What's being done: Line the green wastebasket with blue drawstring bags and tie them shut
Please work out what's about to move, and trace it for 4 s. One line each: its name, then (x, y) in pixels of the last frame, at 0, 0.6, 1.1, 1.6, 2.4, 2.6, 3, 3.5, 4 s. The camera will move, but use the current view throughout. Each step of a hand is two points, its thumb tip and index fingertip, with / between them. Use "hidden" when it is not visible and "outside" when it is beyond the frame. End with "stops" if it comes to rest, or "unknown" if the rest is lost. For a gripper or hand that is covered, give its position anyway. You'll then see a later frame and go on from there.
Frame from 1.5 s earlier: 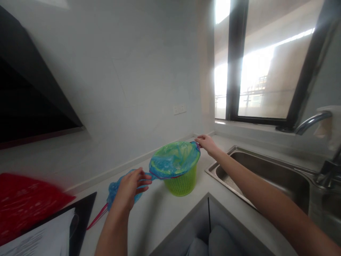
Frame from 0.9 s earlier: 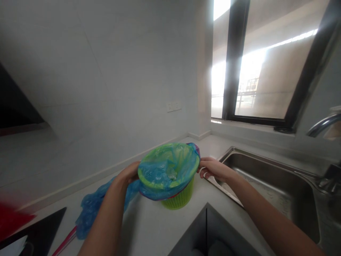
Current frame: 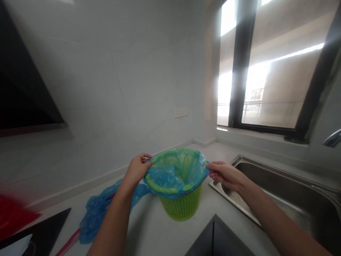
blue drawstring bag: (176, 172) (177, 174) (180, 176) (184, 176) (183, 171) (181, 170) (178, 170) (177, 169) (175, 168)
left hand: (153, 163)/(152, 159) (159, 159)/(160, 155) (149, 161)/(150, 162) (157, 177)/(158, 183) (160, 160)/(158, 166) (160, 161)/(157, 167) (156, 159)/(154, 163) (155, 154)/(153, 153) (145, 158)/(141, 159)
right hand: (205, 165)/(207, 168) (202, 177)/(199, 179) (224, 164)/(214, 166) (199, 160)/(199, 162) (202, 153)/(204, 152) (204, 152)/(203, 150) (206, 151)/(203, 149) (203, 152)/(201, 152) (209, 157)/(219, 168)

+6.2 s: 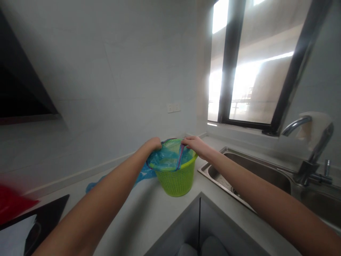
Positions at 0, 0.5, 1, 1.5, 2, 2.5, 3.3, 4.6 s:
blue drawstring bag: (170, 156) (172, 154) (169, 154) (169, 149) (171, 145) (166, 142) (168, 143) (173, 151)
left hand: (166, 149)/(164, 147) (152, 142)/(143, 143) (158, 163)/(158, 175) (139, 141)/(138, 147) (143, 135)/(141, 134) (120, 130)/(118, 129) (117, 127)/(116, 130) (181, 144)/(183, 148)
right hand: (181, 142)/(185, 146) (193, 133)/(194, 138) unknown

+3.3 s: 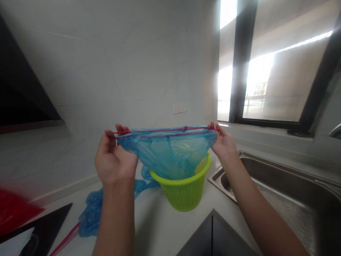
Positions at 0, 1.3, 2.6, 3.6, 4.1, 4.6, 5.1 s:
blue drawstring bag: (170, 150) (176, 163) (181, 170) (179, 165) (174, 167) (174, 158) (175, 158)
left hand: (108, 132)/(106, 136) (186, 153)/(188, 157) (181, 146)/(180, 142) (177, 146)/(179, 147) (178, 147)/(177, 147) (141, 140)/(135, 138) (148, 136)/(145, 131)
right hand: (217, 127)/(218, 125) (180, 152)/(180, 156) (181, 140)/(187, 156) (186, 148)/(180, 151) (182, 148)/(180, 153) (204, 144)/(209, 151) (198, 133)/(198, 141)

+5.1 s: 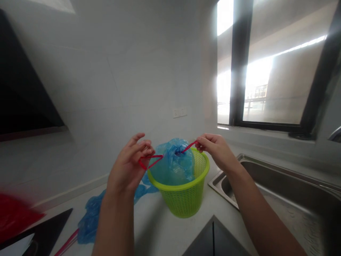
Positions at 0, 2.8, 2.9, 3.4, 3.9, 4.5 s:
blue drawstring bag: (173, 164) (27, 212) outside outside outside outside
right hand: (196, 138)/(196, 146) (43, 222)/(66, 180) (1, 243)/(64, 167) outside (75, 246)/(80, 249) outside

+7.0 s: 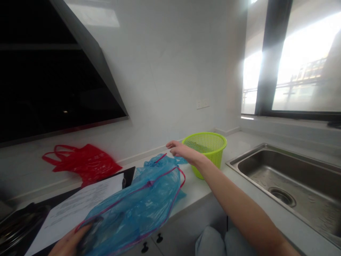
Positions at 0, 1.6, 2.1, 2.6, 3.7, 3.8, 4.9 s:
blue drawstring bag: hidden (141, 133) (174, 120) (206, 107) (189, 147) (189, 147) (201, 143)
right hand: (169, 156)/(163, 149) (176, 92)/(177, 95) unknown

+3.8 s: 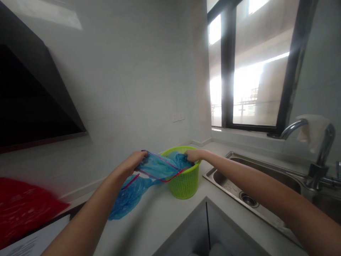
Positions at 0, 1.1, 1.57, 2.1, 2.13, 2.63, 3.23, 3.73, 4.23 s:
blue drawstring bag: (166, 166) (178, 158) (178, 161) (177, 160) (177, 160) (179, 160) (179, 163) (179, 164) (180, 161)
right hand: (186, 158)/(185, 158) (193, 145)/(190, 147) unknown

